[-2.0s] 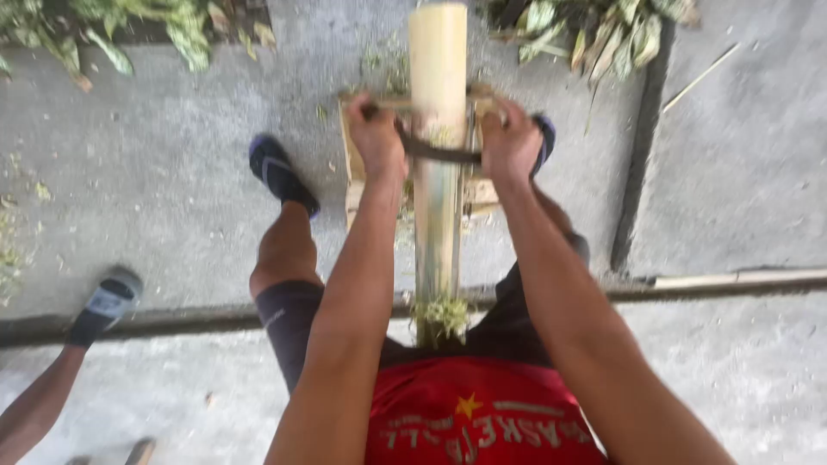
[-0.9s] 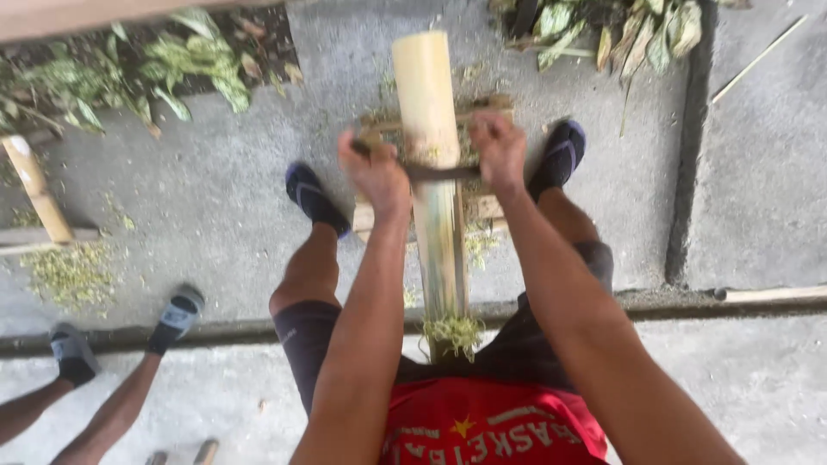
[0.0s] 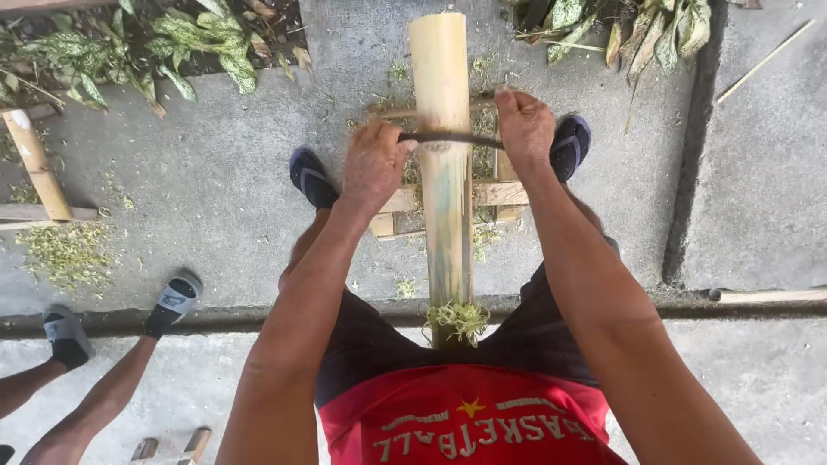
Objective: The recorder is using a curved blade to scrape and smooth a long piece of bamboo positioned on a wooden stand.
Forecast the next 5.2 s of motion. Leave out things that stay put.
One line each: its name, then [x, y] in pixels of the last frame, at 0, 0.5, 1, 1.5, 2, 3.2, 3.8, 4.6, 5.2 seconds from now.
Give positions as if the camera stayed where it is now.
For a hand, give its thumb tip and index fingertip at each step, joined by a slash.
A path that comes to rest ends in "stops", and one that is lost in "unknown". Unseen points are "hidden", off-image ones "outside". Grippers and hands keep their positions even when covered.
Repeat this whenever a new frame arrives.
curved metal blade: [446, 136] [444, 113] [439, 101] [434, 109] [436, 112] [428, 114] [424, 119] [448, 153] [438, 138]
left hand: [415, 142]/[399, 141] [412, 128]/[400, 123] [415, 117]/[402, 126] [409, 123]/[401, 125] [410, 122]/[408, 127] [400, 131]/[393, 138] [400, 137]/[397, 144] [428, 154]/[411, 146] [403, 106]/[402, 127]
right hand: [501, 90]/[492, 103] [477, 114]/[484, 107] [488, 94]/[495, 109] [478, 101]/[493, 116] [481, 102]/[494, 114] [475, 106]/[495, 120] [471, 106]/[481, 112] [485, 95]/[481, 122] [485, 80]/[489, 104]

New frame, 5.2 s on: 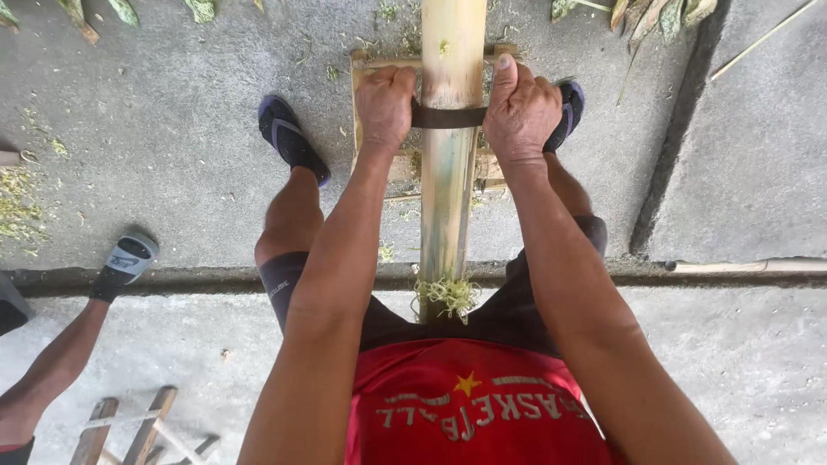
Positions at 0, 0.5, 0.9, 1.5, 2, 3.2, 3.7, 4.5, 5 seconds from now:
curved metal blade: [446, 118] [446, 121] [463, 114] [468, 93] [466, 113] [469, 110] [449, 119] [457, 85] [458, 95]
left hand: [406, 77]/[405, 101] [402, 76]/[400, 98] [416, 63]/[417, 85] [437, 46]/[435, 58] [420, 71]/[420, 96] [438, 50]/[440, 61] [402, 90]/[401, 101] [400, 58]/[403, 67] [412, 27]/[411, 66]
right hand: [506, 60]/[505, 84] [503, 67]/[498, 96] [521, 55]/[499, 69] [515, 51]/[500, 52] [525, 52]/[505, 71] [520, 71]/[510, 71] [506, 65]/[504, 91] [536, 65]/[511, 75] [519, 39]/[506, 69]

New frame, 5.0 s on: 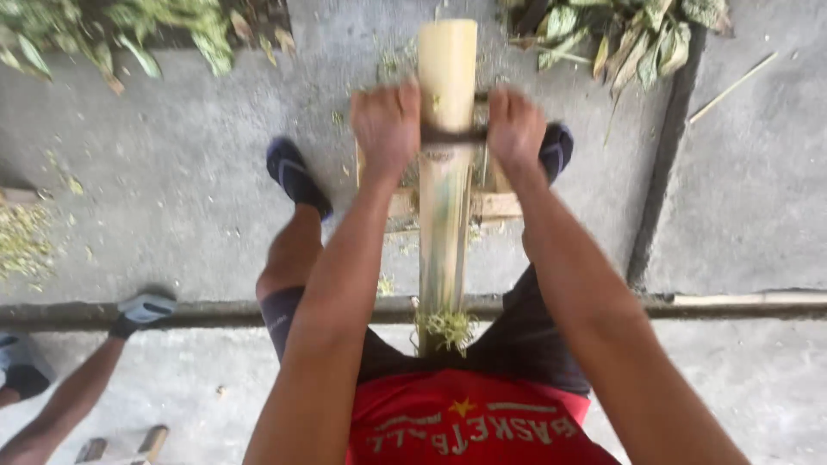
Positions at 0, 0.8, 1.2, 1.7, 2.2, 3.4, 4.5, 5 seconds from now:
curved metal blade: [450, 138] [305, 230] [339, 230] [347, 214] [360, 234] [419, 135] [428, 243] [430, 153]
left hand: [408, 80]/[407, 112] [281, 266]/[321, 282] [313, 241]/[348, 264] [316, 238]/[353, 258] [353, 290]/[363, 273] [386, 165]/[383, 173] [398, 265]/[383, 258] [398, 182]/[383, 183]
right hand: [504, 90]/[493, 116] [412, 172]/[417, 141] [410, 236]/[406, 199] [421, 232]/[422, 194] [435, 228]/[438, 208] [473, 122]/[473, 127] [477, 234]/[481, 239] [487, 136]/[482, 147]

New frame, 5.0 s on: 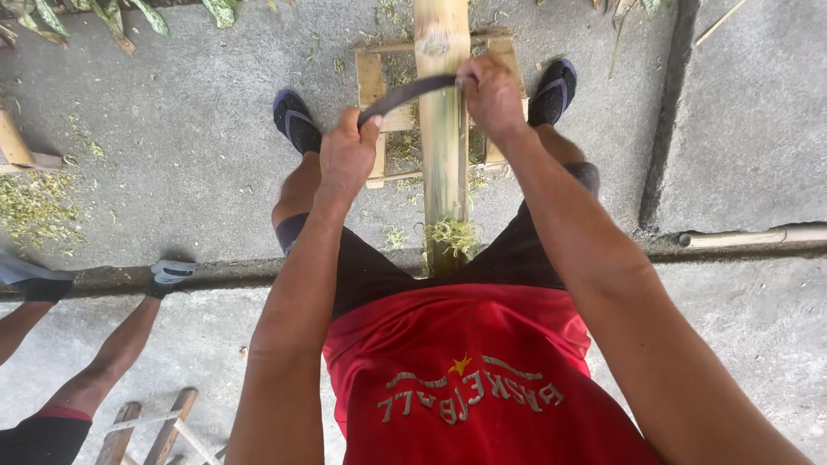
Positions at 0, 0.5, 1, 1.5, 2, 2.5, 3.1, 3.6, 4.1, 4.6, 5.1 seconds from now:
curved metal blade: [410, 90] [409, 58] [415, 50] [414, 55] [416, 105] [419, 194] [412, 60] [414, 66] [413, 81] [413, 77] [416, 162]
left hand: [378, 120]/[365, 123] [378, 86]/[367, 92] [385, 82]/[370, 91] [387, 90]/[373, 97] [389, 134]/[376, 138] [392, 211]/[375, 211] [381, 91]/[369, 101] [382, 93]/[366, 98] [381, 118]/[365, 117] [382, 118]/[369, 121] [387, 185]/[374, 187]
right hand: [467, 71]/[463, 84] [462, 43]/[464, 52] [471, 39]/[469, 49] [469, 33]/[470, 45] [464, 86]/[466, 93] [471, 181]/[470, 186] [465, 40]/[467, 49] [471, 47]/[470, 55] [472, 59]/[468, 69] [463, 56]/[464, 66] [473, 150]/[470, 160]

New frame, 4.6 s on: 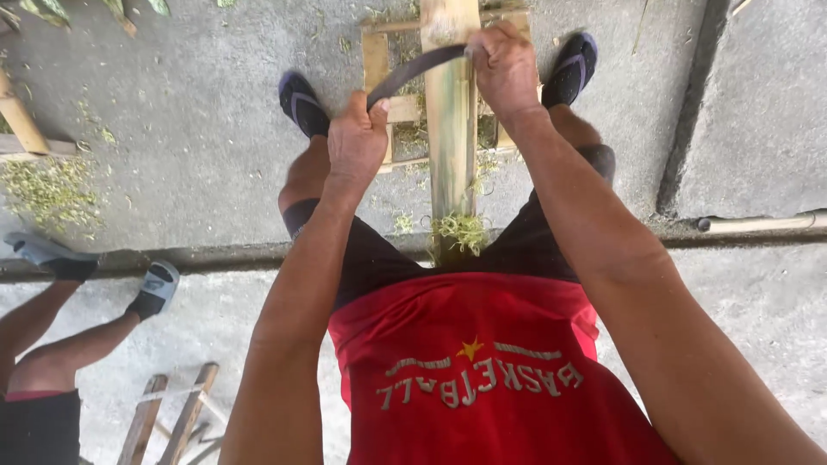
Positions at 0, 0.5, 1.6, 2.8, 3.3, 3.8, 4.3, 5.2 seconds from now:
curved metal blade: [416, 65] [420, 154] [410, 167] [431, 105] [424, 87] [422, 80] [426, 86] [434, 76]
left hand: [384, 109]/[371, 113] [391, 178]/[378, 180] [381, 186]/[368, 191] [399, 116]/[395, 121] [392, 111]/[382, 123] [391, 107]/[378, 100] [395, 113]/[388, 121] [400, 104]/[391, 112]
right hand: [469, 41]/[470, 52] [479, 140]/[476, 151] [467, 161]/[471, 167] [504, 106]/[506, 113] [501, 64]/[497, 79] [495, 60]/[492, 69] [497, 70]/[494, 79] [500, 65]/[500, 74]

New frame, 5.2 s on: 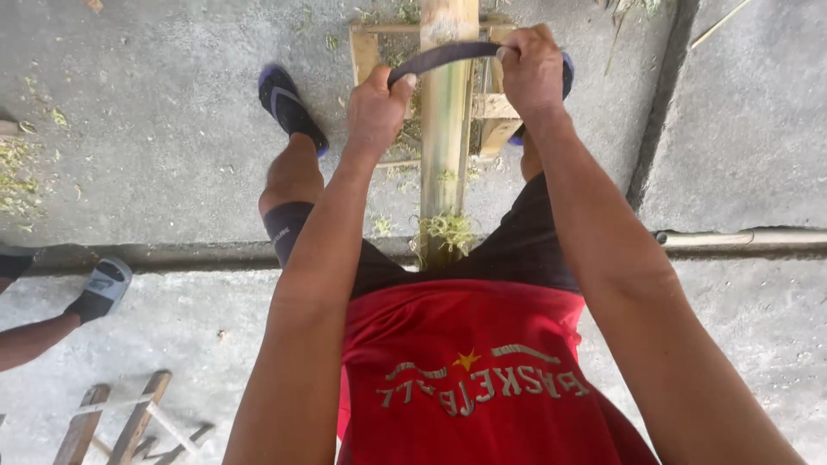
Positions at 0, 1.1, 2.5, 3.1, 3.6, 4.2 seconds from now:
curved metal blade: [445, 53] [422, 75] [441, 181] [440, 50] [447, 194] [448, 167]
left hand: [411, 77]/[398, 86] [390, 105]/[385, 112] [409, 192]/[395, 198] [410, 75]/[401, 82] [421, 204]/[403, 200] [421, 185]/[406, 187]
right hand: [507, 49]/[507, 58] [477, 63]/[475, 70] [497, 184]/[495, 188] [505, 41]/[507, 44] [505, 196]/[504, 199] [501, 177]/[497, 181]

